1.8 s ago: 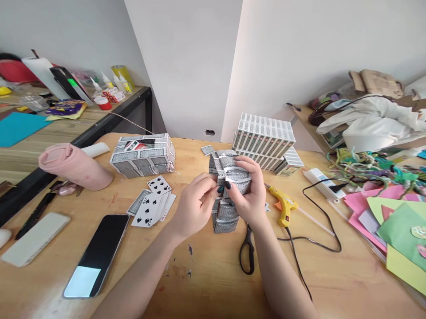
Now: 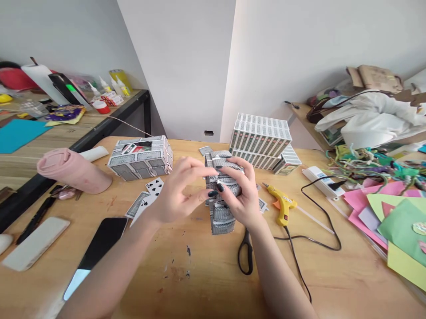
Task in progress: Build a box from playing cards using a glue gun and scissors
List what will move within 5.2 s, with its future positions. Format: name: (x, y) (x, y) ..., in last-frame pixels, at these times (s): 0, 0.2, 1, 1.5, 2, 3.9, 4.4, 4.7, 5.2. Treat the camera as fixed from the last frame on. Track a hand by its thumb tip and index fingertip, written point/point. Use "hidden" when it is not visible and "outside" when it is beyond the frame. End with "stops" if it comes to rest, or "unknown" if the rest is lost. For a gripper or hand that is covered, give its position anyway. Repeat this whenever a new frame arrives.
open playing-card box: (222, 191) (221, 192) (222, 192) (221, 192) (221, 193) (207, 208) stops
yellow hot glue gun: (283, 203) (283, 203) (283, 203) (283, 203) (283, 203) hidden (284, 197) (272, 194) (258, 188)
left hand: (210, 189)/(217, 174) (212, 192)/(219, 183) (205, 187)/(217, 185) (205, 192)/(215, 180) (209, 187)/(213, 170) (231, 191)/(225, 200) stops
right hand: (222, 186)/(221, 171) (221, 186)/(222, 171) (221, 184)/(225, 164) (222, 186)/(222, 171) (234, 179)/(226, 168) unknown

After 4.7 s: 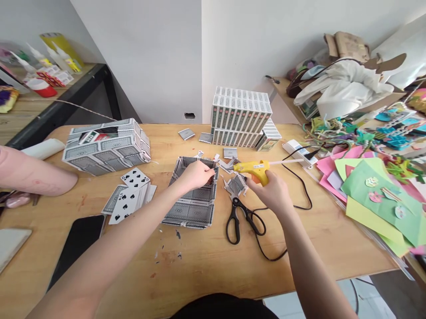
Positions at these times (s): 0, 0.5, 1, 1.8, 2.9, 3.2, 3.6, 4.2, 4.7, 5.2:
yellow hot glue gun: (254, 170) (239, 167) (237, 164) stops
right hand: (249, 179)/(259, 184) (241, 177)/(248, 177) (243, 173)/(247, 174) (246, 173)/(246, 174) (244, 172)/(246, 174) (245, 172)/(247, 174) (245, 172)/(246, 174) (245, 172)/(247, 174) (237, 175)/(248, 173) (244, 172)/(246, 173)

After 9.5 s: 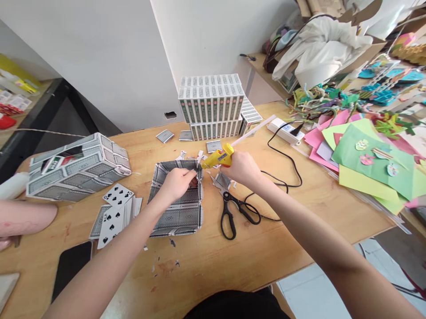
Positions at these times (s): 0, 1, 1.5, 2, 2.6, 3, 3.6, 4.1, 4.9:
open playing-card box: (176, 198) (176, 198) (176, 198) (176, 199) (175, 198) (175, 199) (174, 198) (173, 198) (165, 203)
yellow hot glue gun: (220, 157) (223, 155) (221, 157) (261, 151) (264, 164) stops
left hand: (196, 172)/(196, 184) (196, 173)/(196, 184) (197, 173)/(197, 184) (197, 173)/(196, 185) (197, 172)/(201, 171) (199, 172)/(203, 170) (201, 171)/(206, 176) (205, 183)/(204, 168) (186, 181)/(174, 196)
right hand: (224, 167)/(229, 163) (230, 166)/(231, 165) (231, 164)/(229, 161) (254, 161)/(266, 154) (229, 174)/(220, 167) (207, 187)/(199, 167) (205, 191)/(197, 166) (205, 190)/(197, 167) (199, 181)/(193, 167)

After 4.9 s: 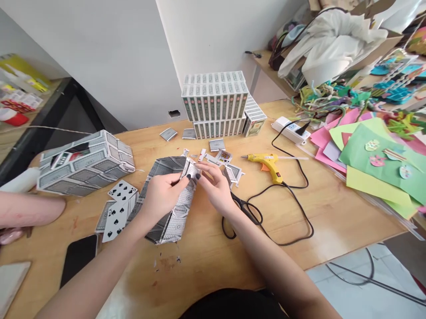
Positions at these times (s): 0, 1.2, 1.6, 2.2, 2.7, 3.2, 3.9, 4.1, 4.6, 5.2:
open playing-card box: (166, 199) (179, 185) (171, 192) (171, 201) (168, 204) (173, 198) (173, 199) (171, 202) (174, 200) (170, 202)
left hand: (187, 178)/(176, 193) (162, 156)/(160, 179) (160, 155)/(151, 178) (156, 150)/(150, 178) (146, 147)/(144, 178) (158, 153)/(152, 180) (170, 158)/(156, 184) (165, 159)/(153, 185) (175, 179)/(172, 186) (181, 181)/(157, 202)
right hand: (200, 178)/(194, 165) (187, 145)/(179, 122) (178, 150)/(179, 130) (179, 148)/(176, 133) (186, 145)/(172, 130) (197, 141)/(182, 128) (200, 138)/(182, 127) (201, 138)/(182, 126) (200, 136)/(182, 124) (203, 139)/(180, 127)

